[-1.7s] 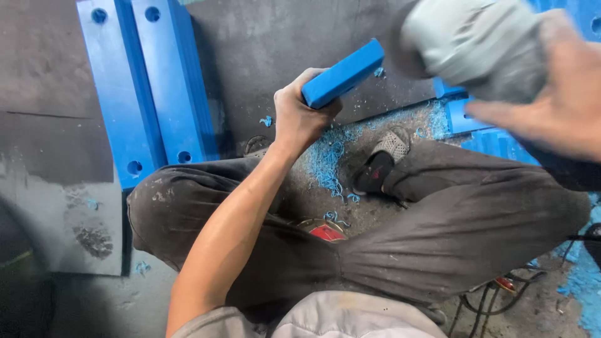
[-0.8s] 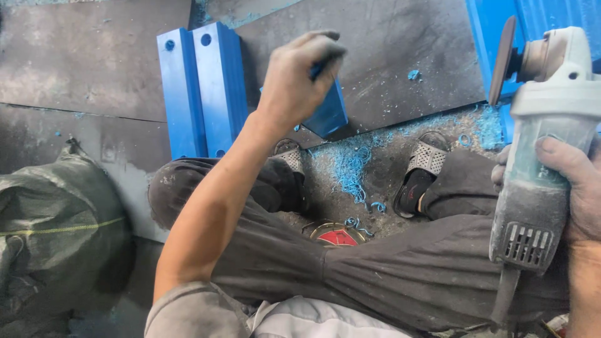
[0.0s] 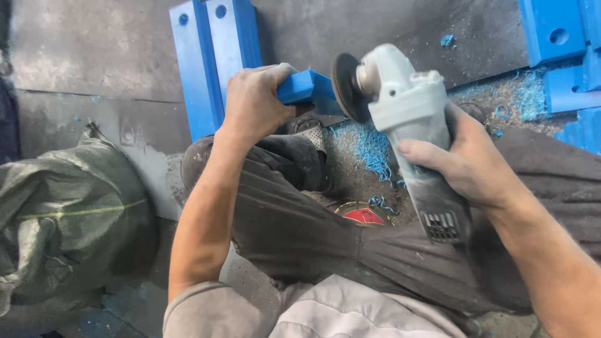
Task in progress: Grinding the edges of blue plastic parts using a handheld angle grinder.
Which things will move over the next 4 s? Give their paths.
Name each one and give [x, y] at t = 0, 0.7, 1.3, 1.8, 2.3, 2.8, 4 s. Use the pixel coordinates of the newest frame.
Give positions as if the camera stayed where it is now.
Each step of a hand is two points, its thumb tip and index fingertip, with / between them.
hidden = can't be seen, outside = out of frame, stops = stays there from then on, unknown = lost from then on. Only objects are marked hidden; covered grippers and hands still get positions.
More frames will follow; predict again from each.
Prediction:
white and grey angle grinder: [413, 136] [399, 141] [394, 148] [387, 166] [388, 174] [440, 141] [413, 147]
blue plastic bar with two holes: [310, 92] [322, 97] [313, 100] [296, 106] [298, 115] [264, 92] [201, 75]
left hand: [307, 104]/[293, 85] [310, 108]/[294, 90] [293, 112]/[287, 87] [257, 100]/[265, 87] [259, 108]/[263, 94] [224, 92]/[219, 108] [208, 145]/[220, 150]
right hand: [403, 149]/[407, 110] [388, 142]/[394, 116] [379, 156]/[395, 110] [383, 176]/[378, 145] [381, 179]/[376, 160] [458, 146]/[430, 151] [413, 139]/[407, 141]

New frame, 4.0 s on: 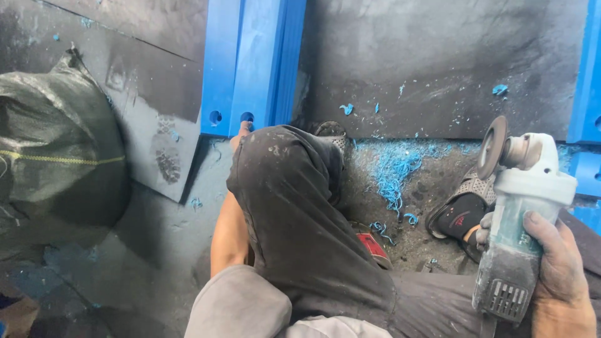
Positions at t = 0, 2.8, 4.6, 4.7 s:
white and grey angle grinder: [521, 221] outside hidden hidden
blue plastic bar with two holes: [258, 42] [254, 112] stops
blue plastic bar with two holes: [590, 80] [490, 77] [458, 98] [461, 90]
left hand: [247, 126]/[258, 134] [436, 137]/[417, 100] [375, 128]/[373, 112] [371, 127]/[370, 108]
right hand: [531, 215]/[507, 209] outside unknown

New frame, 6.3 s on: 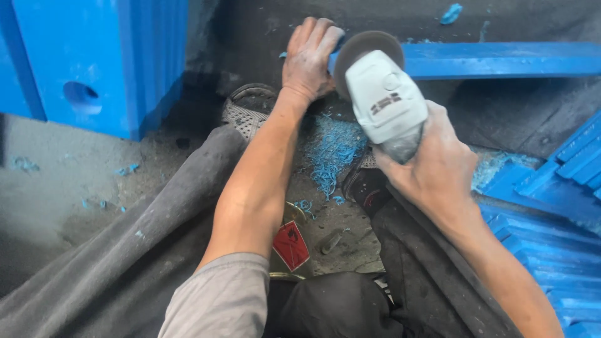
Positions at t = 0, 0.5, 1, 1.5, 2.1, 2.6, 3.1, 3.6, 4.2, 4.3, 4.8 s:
white and grey angle grinder: [393, 113] [523, 132] [427, 105] [513, 112] [525, 116] [496, 104] [578, 134] [580, 109] [563, 163] [567, 159] [489, 86]
blue plastic bar with two holes: [479, 60] [471, 61] [467, 55] [453, 58] [447, 59] [433, 59] [442, 61] [427, 51] [438, 53] [437, 53] [422, 47]
left hand: [342, 69]/[339, 36] [356, 65]/[339, 34] [351, 63]/[340, 29] [350, 58]/[341, 31] [345, 63]/[338, 31] [359, 62]/[342, 31] [357, 55]/[341, 34] [347, 52]/[326, 36] [340, 50]/[333, 34] [343, 48]/[335, 33] [340, 44]/[333, 17]
right hand: [381, 146]/[422, 103] [479, 152]/[538, 138] [415, 143]/[466, 103] [472, 136]/[534, 126] [485, 142]/[544, 123] [473, 132]/[531, 120] [552, 136]/[592, 136] [541, 121]/[593, 117] [568, 127]/[578, 143] [572, 129]/[592, 135] [465, 118]/[522, 98]

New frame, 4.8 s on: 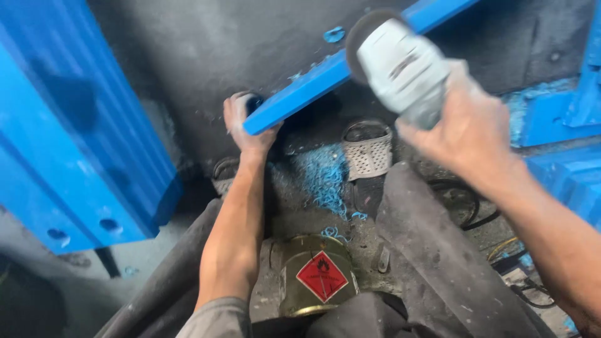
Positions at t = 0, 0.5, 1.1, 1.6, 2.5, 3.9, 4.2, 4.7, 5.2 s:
white and grey angle grinder: [406, 77] [306, 131] outside [446, 64] [574, 33] outside outside outside outside
blue plastic bar with two holes: [347, 64] [359, 55] [370, 49] [381, 41] [383, 34] [402, 10] outside [514, 173] [473, 149]
left hand: [280, 107]/[258, 98] [274, 105]/[258, 96] [288, 105]/[258, 96] [287, 100]/[258, 91] [283, 96]/[264, 84] [278, 85]/[269, 78] [345, 88]/[317, 58] [457, 226]/[454, 246] [488, 222]/[486, 203]
right hand: [404, 116]/[447, 68] [330, 165]/[335, 112] [585, 48]/outside [424, 114]/[474, 67] [536, 75]/[578, 14] outside outside unknown

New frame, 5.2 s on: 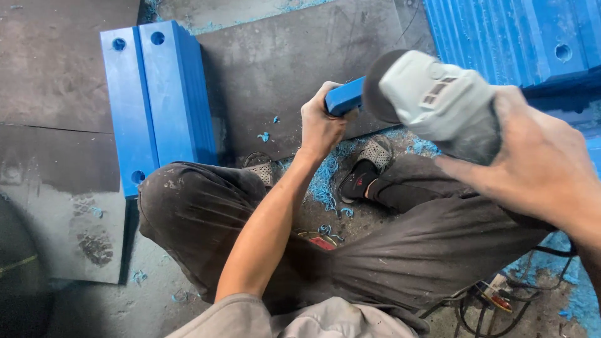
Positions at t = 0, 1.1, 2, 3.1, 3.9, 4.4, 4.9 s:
white and grey angle grinder: [451, 111] [425, 89] [478, 86] [513, 151] hidden hidden [436, 93]
blue plastic bar with two holes: [347, 97] [341, 101] [357, 100] [335, 74] [338, 102] [347, 119] [338, 108]
left hand: [354, 107]/[345, 90] [356, 108]/[342, 94] [352, 116]/[338, 106] [316, 98]/[307, 88] [250, 120]/[247, 103] [293, 163]/[283, 128] [274, 147]/[271, 134]
right hand: [443, 161]/[492, 104] [425, 141]/[471, 80] [458, 123]/[489, 62] [505, 160]/[502, 139] unknown

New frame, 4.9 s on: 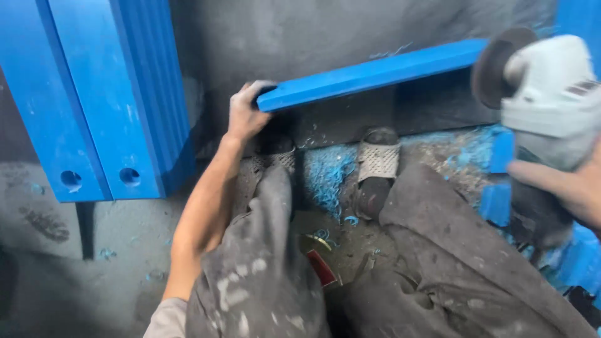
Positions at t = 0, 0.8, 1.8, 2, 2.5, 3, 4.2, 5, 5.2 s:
white and grey angle grinder: [549, 127] [286, 120] [329, 123] [299, 128] [308, 126] [293, 131] [384, 119] [381, 117] [342, 118]
blue plastic bar with two holes: [380, 72] [354, 78] [366, 85] [363, 81] [355, 90] [354, 89] [344, 93] [338, 96] [356, 90]
left hand: [273, 102]/[273, 83] [265, 113]/[251, 95] [262, 122]/[253, 101] [261, 118]/[252, 99] [263, 123]/[254, 102] [268, 122]/[254, 103] [265, 121]/[251, 107] [261, 116]/[250, 105] [255, 111]/[248, 104]
right hand: [494, 160]/[513, 117] [295, 155]/[302, 107] [330, 156]/[352, 120] [309, 161]/[324, 119] [306, 162]/[322, 117] [303, 168]/[313, 122] [368, 150]/[403, 125] [367, 151]/[400, 124] [349, 152]/[377, 116]

